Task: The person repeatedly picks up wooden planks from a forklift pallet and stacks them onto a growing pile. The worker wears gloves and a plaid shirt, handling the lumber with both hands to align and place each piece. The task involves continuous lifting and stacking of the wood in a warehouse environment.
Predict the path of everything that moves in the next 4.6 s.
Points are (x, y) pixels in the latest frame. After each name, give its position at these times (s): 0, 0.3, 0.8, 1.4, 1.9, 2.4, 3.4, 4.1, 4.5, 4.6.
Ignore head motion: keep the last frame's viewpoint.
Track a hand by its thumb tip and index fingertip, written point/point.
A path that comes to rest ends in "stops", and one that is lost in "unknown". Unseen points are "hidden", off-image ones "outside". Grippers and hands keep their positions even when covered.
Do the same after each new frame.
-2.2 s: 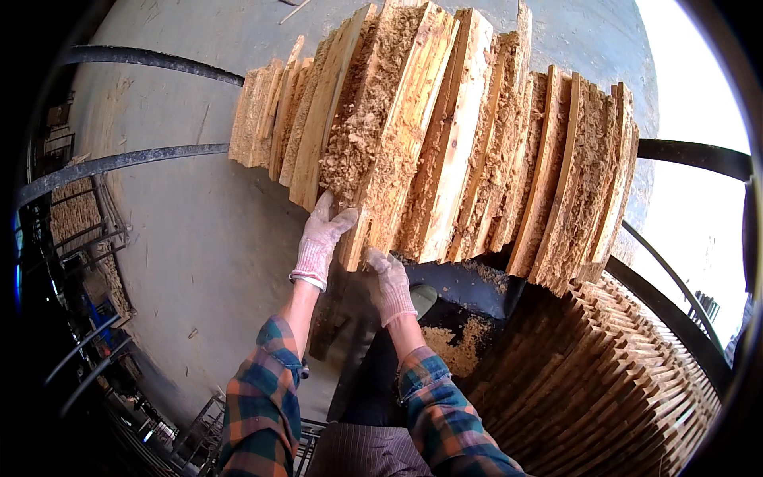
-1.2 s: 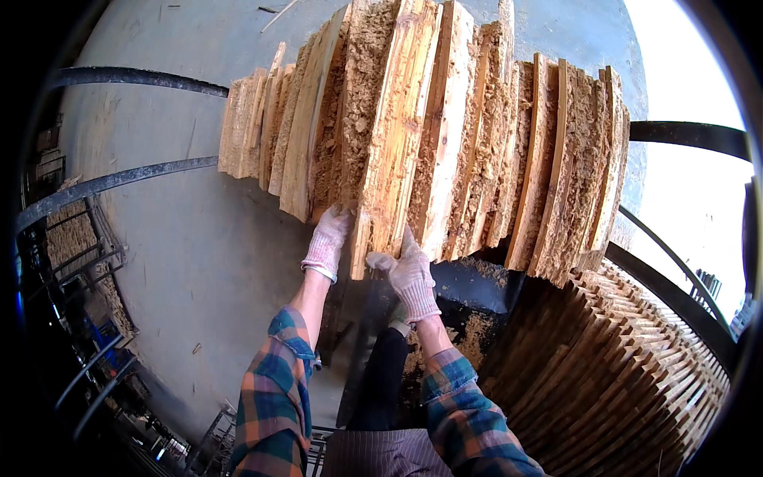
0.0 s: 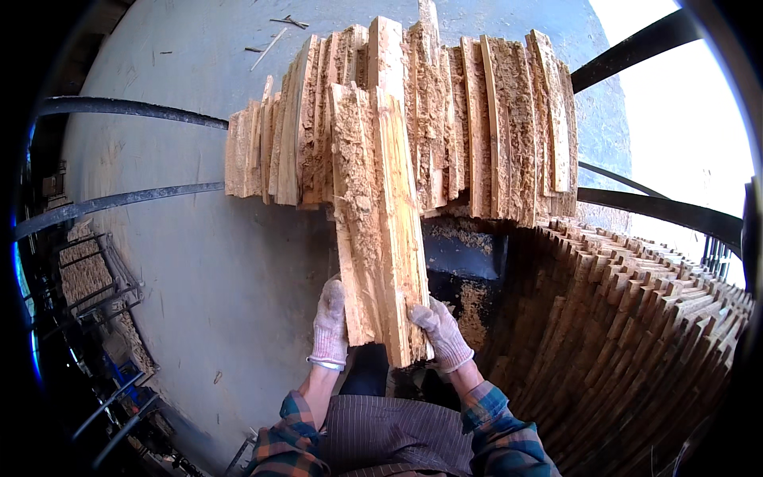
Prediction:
bundle of rough sawdust-covered planks: (379, 221) (430, 356) (459, 359) (450, 378) (647, 397) hidden outside outside outside outside
left hand: (335, 288)/(347, 278) (385, 422)/(393, 403) (431, 370)/(437, 378) (435, 379)/(439, 379) outside/(554, 425) unknown
right hand: (416, 307)/(406, 299) (470, 441)/(462, 421) (486, 392)/(472, 387) (485, 381)/(475, 372) outside/(646, 451) unknown

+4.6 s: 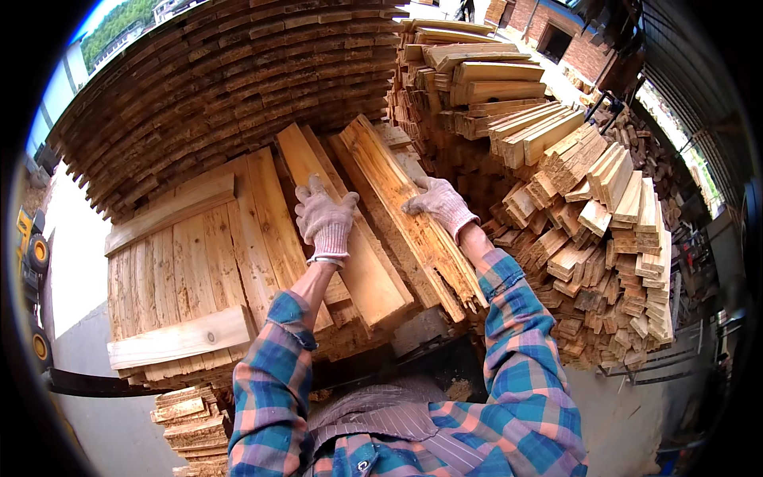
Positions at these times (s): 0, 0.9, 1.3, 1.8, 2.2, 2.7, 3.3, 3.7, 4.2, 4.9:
bundle of rough sawdust-covered planks: (355, 227) (336, 212) (336, 212) (336, 212) (336, 212) (329, 219) (355, 217) (382, 225) (368, 236) (356, 231)
rotten plank with holes: (414, 215) (282, 253) (221, 300) (129, 360) (40, 238) hidden hidden hidden hidden hidden
rotten plank with splintered end: (403, 233) (270, 288) (234, 309) (127, 352) (42, 237) hidden hidden hidden hidden hidden
reddish-brown plank: (277, 227) (277, 227) (277, 227) (277, 227) (277, 227) (277, 227) (277, 227) (277, 227) (235, 247) (234, 257)
left hand: (353, 198)/(314, 179) (252, 281)/(248, 257) (197, 291)/(208, 274) (115, 374)/(121, 347) (157, 440)/(155, 431) (142, 395)/(134, 381) (284, 281)/(265, 249) (367, 236)/(325, 210) (256, 265)/(224, 229) (259, 253)/(225, 231)
right hand: (405, 210)/(411, 188) (336, 279)/(309, 270) (246, 317)/(239, 300) (198, 417)/(200, 400) (54, 257)/(62, 231) (263, 239)/(253, 188) (352, 220)/(367, 178) (426, 223)/(440, 179) (405, 210)/(410, 189) (395, 202)/(402, 185)

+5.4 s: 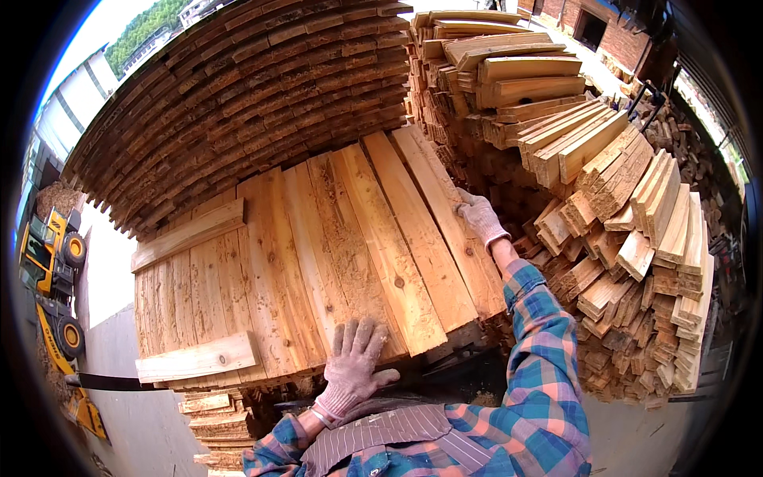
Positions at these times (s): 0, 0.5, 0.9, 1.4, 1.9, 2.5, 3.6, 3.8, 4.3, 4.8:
bundle of rough sawdust-covered planks: (384, 244) (366, 249) (370, 223) (341, 261) stops
smooth tan plank: hidden hidden (664, 205) (664, 205) (668, 208) (581, 276) (305, 201) (339, 187) (327, 166) (327, 166)
wavy-grained plank: hidden hidden (656, 196) (656, 196) (663, 196) (568, 263) (197, 308) (198, 306) (202, 303) (308, 222)
pale wavy-grained plank: hidden hidden (649, 187) (649, 187) (659, 187) (560, 255) (186, 308) (184, 306) (189, 303) (195, 313)
left hand: (397, 368)/(382, 322) (386, 361)/(374, 323) (376, 337)/(365, 301) (427, 288)/(413, 236) (649, 217)/(637, 176) (483, 369)/(484, 305) (194, 324)/(197, 316) (192, 330)/(193, 324) (192, 337)/(190, 327) (192, 323)/(196, 316)
right hand: (458, 206)/(458, 187) (420, 288)/(420, 243) (400, 335)/(389, 296) (583, 273)/(616, 246) (597, 246)/(621, 236) (578, 299)/(558, 287) (358, 236)/(336, 191) (373, 192)/(340, 175) (228, 267)/(235, 235) (328, 251)/(297, 204)

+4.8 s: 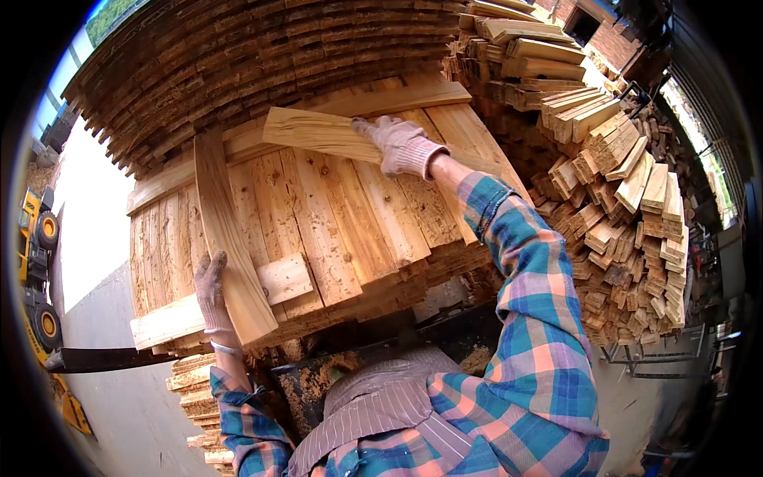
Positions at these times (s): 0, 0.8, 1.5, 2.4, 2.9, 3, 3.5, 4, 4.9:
wavy-grained plank: (376, 143) (421, 224) (423, 222) (335, 260) (360, 249) (370, 250) (363, 220) (162, 275) (164, 252)
pale wavy-grained plank: (227, 238) (228, 243) (229, 237) (98, 292) (113, 270) (120, 264) (100, 277) (95, 285) (126, 256)
left hand: (217, 255)/(216, 251) (214, 258)/(205, 249) (207, 271)/(206, 260) (143, 275)/(144, 267) (148, 281)/(129, 261) (150, 281)/(130, 260) (156, 280)/(132, 260) (145, 270)/(128, 267) (148, 262)/(144, 255)
right hand: (391, 173)/(359, 128) (449, 233)/(411, 216) (433, 234)/(401, 222) (321, 290)/(299, 259) (308, 304)/(287, 257) (310, 303)/(286, 256) (402, 249)/(380, 182) (191, 260)/(203, 219) (181, 248)/(180, 236)

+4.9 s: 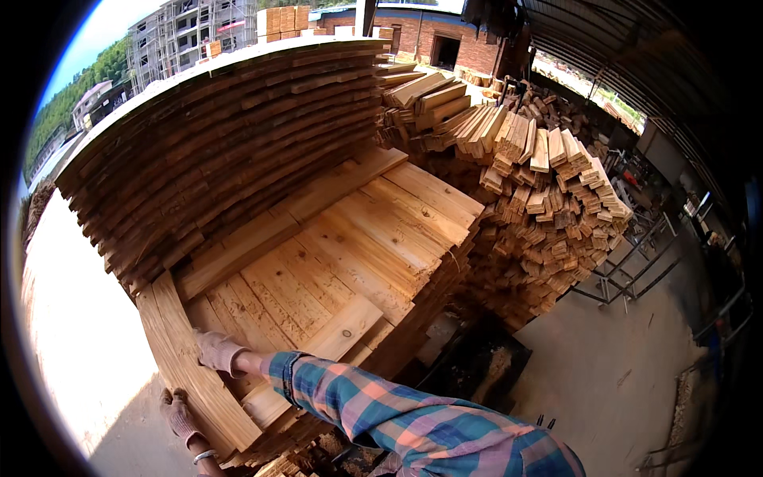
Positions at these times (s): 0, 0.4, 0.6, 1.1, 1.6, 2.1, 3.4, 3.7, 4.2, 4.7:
wavy-grained plank: (203, 364) (185, 367) stops
pale wavy-grained plank: (173, 370) (216, 355) stops
orange-tinted plank: hidden hidden hidden (593, 168) (596, 168) (598, 165) (464, 232) (417, 244) (405, 247) (404, 250)
pale plank with dark knot: hidden hidden hidden (589, 165) (592, 164) (595, 161) (419, 259) (298, 348) (292, 368) (245, 341)
left hand: (174, 394)/(165, 391) (185, 357)/(162, 344) (342, 273)/(313, 254) (531, 201)/(525, 185) (541, 204)/(536, 191) (520, 227)/(511, 214) (470, 298)/(438, 287) (295, 344)/(303, 350) (276, 359)/(291, 359) (211, 351)/(179, 360)
right hand: (210, 363)/(203, 352) (403, 296)/(386, 261) (500, 232)/(499, 202) (583, 203)/(597, 181) (569, 191)/(587, 167) (596, 188)/(606, 171) (467, 251)/(443, 210) (420, 269)/(384, 248) (398, 280)/(368, 274) (276, 300)/(269, 308)

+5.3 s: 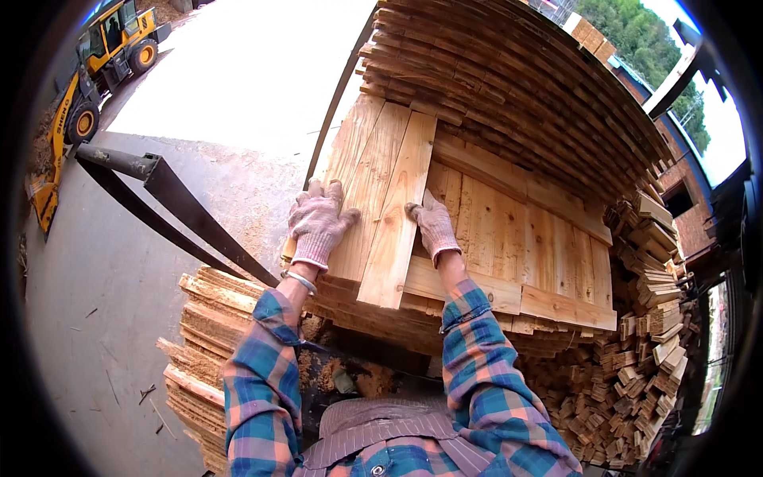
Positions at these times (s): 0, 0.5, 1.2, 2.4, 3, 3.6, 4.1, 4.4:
pale plank with dark knot: (399, 209) (406, 195) hidden hidden hidden hidden (402, 203) (402, 203)
bundle of sawdust-crusted planks: hidden (216, 349) (216, 349) (243, 359) (298, 388) (316, 387) (264, 385) (287, 370)
left hand: (355, 214)/(329, 187) (359, 214)/(335, 187) (283, 397)/(276, 404) (287, 379)/(288, 376) (360, 408)/(365, 405) (353, 398)/(355, 395) (282, 419)/(261, 405) (291, 406)/(258, 385)
right hand: (410, 213)/(408, 189) (421, 186)/(419, 181) (316, 346)/(320, 348) (305, 349)/(305, 350) (378, 378)/(380, 386) (374, 377)/(372, 384) (291, 378)/(274, 365) (313, 342)/(280, 319)

